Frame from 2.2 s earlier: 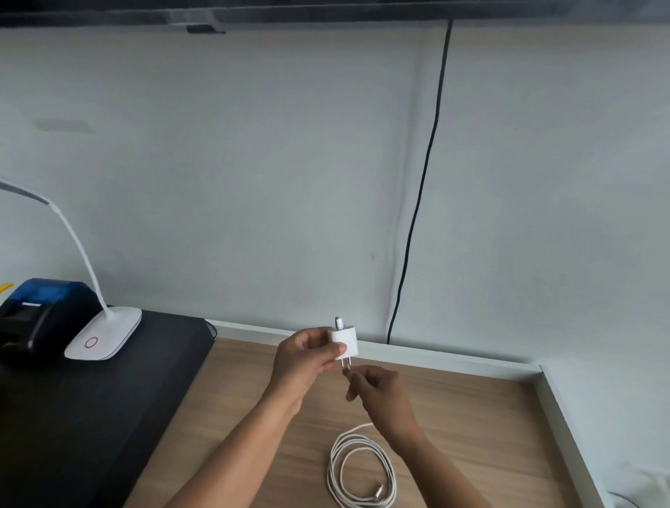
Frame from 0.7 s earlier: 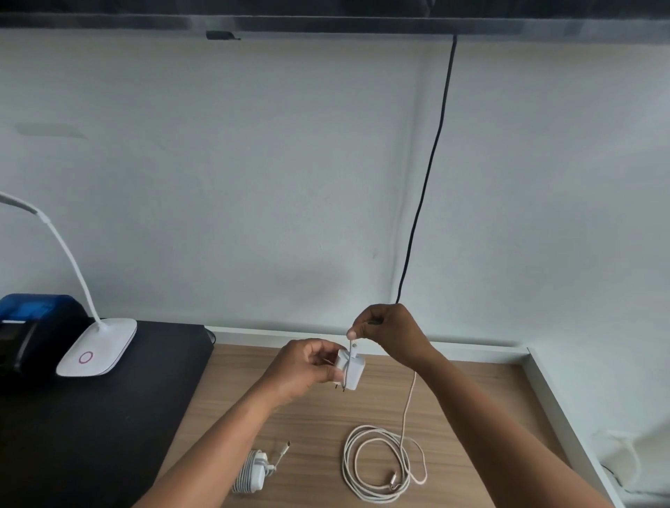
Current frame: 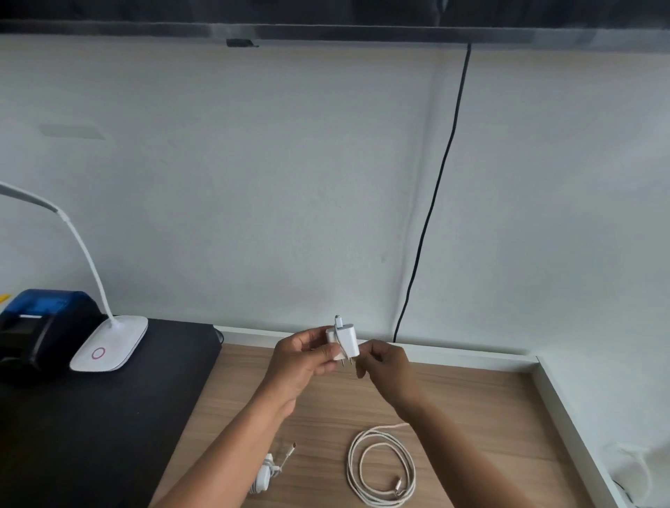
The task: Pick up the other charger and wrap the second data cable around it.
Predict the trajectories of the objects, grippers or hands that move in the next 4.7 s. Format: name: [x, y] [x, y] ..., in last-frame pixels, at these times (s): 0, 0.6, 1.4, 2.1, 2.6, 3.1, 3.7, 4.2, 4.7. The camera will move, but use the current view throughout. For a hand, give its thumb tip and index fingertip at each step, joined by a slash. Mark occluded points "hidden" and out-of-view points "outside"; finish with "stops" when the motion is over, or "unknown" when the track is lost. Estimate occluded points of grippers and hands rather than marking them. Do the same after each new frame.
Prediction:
white charger plug: [344, 341] [335, 330] [335, 323] [331, 319] [334, 335] [346, 353] [345, 334] [329, 314] [327, 322]
white data cable: [380, 459] [370, 458] [368, 457] [370, 457] [368, 461] [370, 461] [364, 458] [361, 462] [356, 466]
left hand: [339, 349]/[337, 332] [332, 335]/[329, 325] [332, 329]/[330, 321] [327, 326]/[325, 319] [334, 341]/[328, 324] [339, 360]/[339, 337] [338, 342]/[340, 330] [326, 321]/[322, 315] [327, 327]/[320, 312]
right hand: [355, 352]/[358, 368] [346, 355]/[350, 374] [352, 355]/[342, 339] [348, 359]/[345, 363] [349, 351]/[349, 362] [357, 328]/[357, 331] [359, 329]/[352, 338] [336, 345]/[330, 354] [338, 341]/[338, 351]

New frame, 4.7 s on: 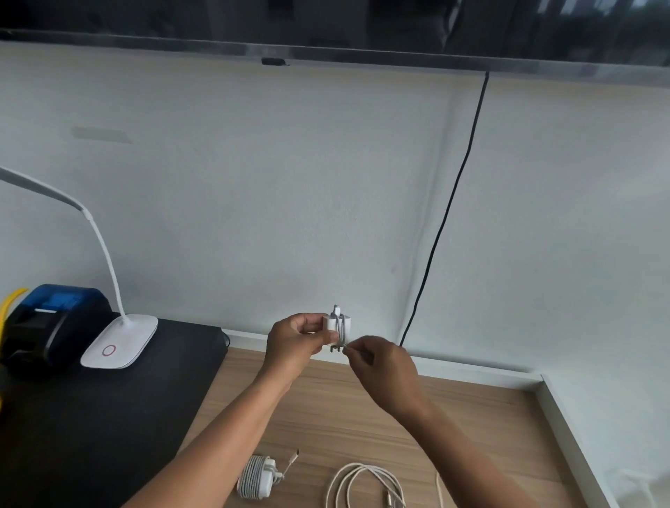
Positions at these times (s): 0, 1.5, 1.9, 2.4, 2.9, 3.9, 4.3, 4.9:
white charger plug: [338, 329] [348, 321] [335, 317] [339, 327] [350, 345] [335, 314] [338, 317] [337, 335]
white data cable: [364, 473] [368, 467] [366, 466] [365, 462] [366, 459] [363, 457] [370, 456] [395, 462]
left hand: [338, 335]/[331, 319] [340, 324]/[339, 315] [330, 319]/[328, 311] [333, 328]/[333, 313] [344, 345]/[345, 330] [328, 320]/[329, 314] [337, 329]/[332, 314] [344, 342]/[340, 340]
right hand: [349, 348]/[348, 358] [354, 341]/[354, 358] [348, 351]/[348, 360] [356, 330]/[361, 341] [354, 319]/[367, 317] [351, 332]/[338, 333] [344, 323]/[340, 338] [344, 339]/[349, 343]

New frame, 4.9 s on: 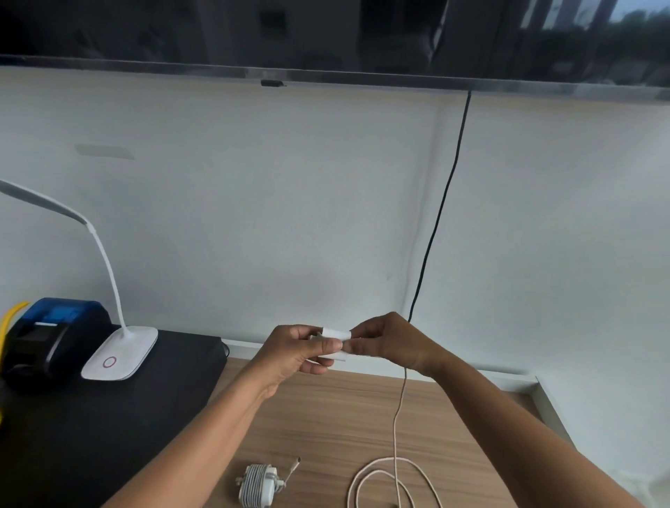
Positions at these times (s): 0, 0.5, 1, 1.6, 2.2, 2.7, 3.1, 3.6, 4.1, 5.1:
white charger plug: [336, 339] [345, 344] [336, 327] [340, 327] [345, 345] [340, 325] [328, 309] [333, 314] [338, 333] [319, 313]
white data cable: [395, 461] [406, 454] [407, 442] [407, 445] [405, 435] [402, 425] [384, 429] [388, 430] [391, 408] [381, 433]
left hand: [343, 346]/[339, 344] [350, 349]/[347, 346] [343, 321]/[341, 324] [345, 319]/[347, 324] [355, 340]/[352, 344] [352, 320]/[347, 321] [332, 300]/[332, 305] [337, 307]/[337, 310] [339, 331]/[342, 333] [323, 310]/[319, 313]
right hand: [342, 343]/[347, 347] [368, 318]/[371, 333] [359, 328]/[363, 342] [353, 348]/[352, 355] [355, 324]/[362, 334] [360, 308]/[360, 321] [350, 320]/[348, 335] [347, 330]/[346, 339] [355, 321]/[359, 326] [339, 329]/[336, 337]

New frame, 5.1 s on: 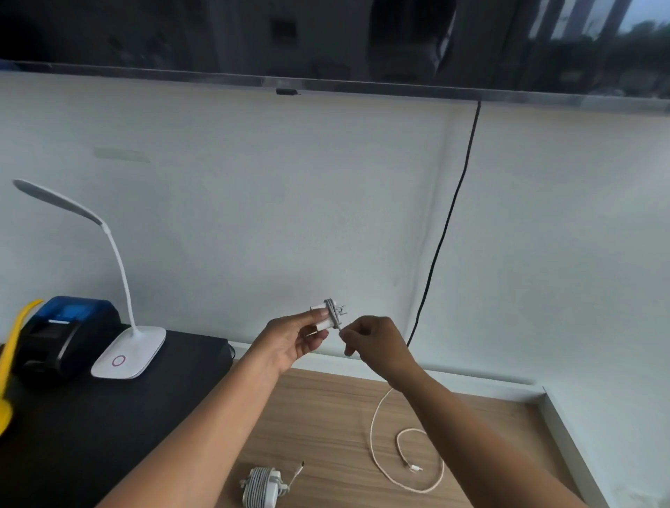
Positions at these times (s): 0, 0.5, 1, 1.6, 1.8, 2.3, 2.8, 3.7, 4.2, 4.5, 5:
white charger plug: [327, 316] [334, 325] [340, 346] [331, 324] [328, 313] [340, 322] [346, 350] [323, 316] [340, 325] [346, 342] [336, 332]
white data cable: [387, 438] [386, 431] [394, 400] [395, 416] [403, 418] [403, 424] [384, 391] [334, 335] [345, 330] [351, 341] [341, 331]
left hand: [331, 314]/[327, 316] [333, 315]/[334, 322] [340, 342]/[335, 338] [332, 323]/[324, 323] [327, 316]/[325, 320] [333, 317]/[335, 326] [345, 345]/[337, 338] [320, 313]/[318, 321] [334, 319]/[335, 328] [344, 336]/[340, 339] [339, 328]/[326, 324]
right hand: [346, 333]/[344, 341] [350, 337]/[350, 343] [353, 322]/[359, 332] [349, 325]/[347, 334] [345, 331]/[344, 340] [354, 333]/[357, 339] [354, 321]/[360, 323] [342, 337]/[340, 346] [353, 338]/[359, 352] [362, 323]/[360, 328] [351, 317]/[347, 325]

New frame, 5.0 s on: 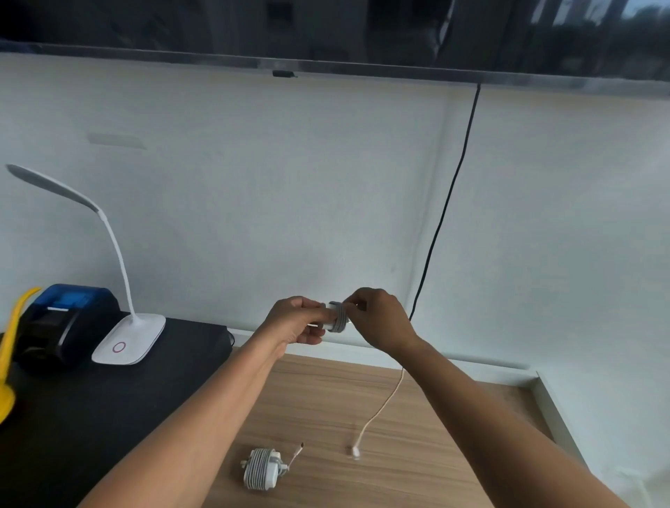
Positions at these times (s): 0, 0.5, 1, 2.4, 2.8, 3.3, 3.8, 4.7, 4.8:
white charger plug: [334, 317] [328, 289] [344, 299] [325, 292] [333, 290] [348, 318] [339, 311] [327, 288] [332, 296]
white data cable: [339, 316] [331, 290] [345, 300] [327, 293] [335, 292] [351, 318] [342, 311] [328, 289] [333, 297]
left hand: [337, 313]/[324, 310] [323, 286]/[322, 292] [334, 291]/[339, 303] [321, 290]/[319, 296] [326, 285]/[328, 295] [343, 312]/[340, 312] [339, 307]/[330, 303] [318, 286]/[320, 291] [322, 291]/[325, 296]
right hand: [349, 303]/[345, 310] [343, 310]/[343, 319] [354, 313]/[359, 325] [339, 320]/[339, 334] [343, 322]/[340, 329] [355, 295]/[359, 305] [345, 289]/[341, 299] [331, 315]/[336, 327] [336, 316]/[345, 327]

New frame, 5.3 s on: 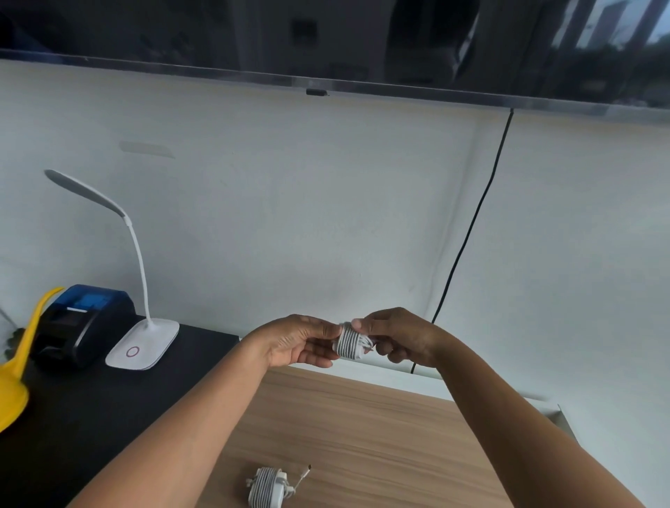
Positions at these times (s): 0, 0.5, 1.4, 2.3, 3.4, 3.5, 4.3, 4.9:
white charger plug: [351, 341] [343, 323] [348, 331] [345, 326] [352, 329] stops
white data cable: [350, 341] [343, 324] [349, 332] [347, 327] [353, 330] stops
left hand: [345, 334]/[346, 339] [343, 312]/[348, 321] [345, 326]/[352, 314] [342, 329]/[351, 317] [347, 328]/[356, 313] [350, 332]/[355, 315] [352, 330]/[349, 313] [359, 330]/[353, 314]
right hand: [351, 323]/[355, 340] [349, 312]/[353, 323] [362, 321]/[357, 321] [380, 302]/[371, 298] [371, 308]/[370, 313] [369, 312]/[372, 319] [373, 317]/[368, 318] [374, 312]/[374, 315]

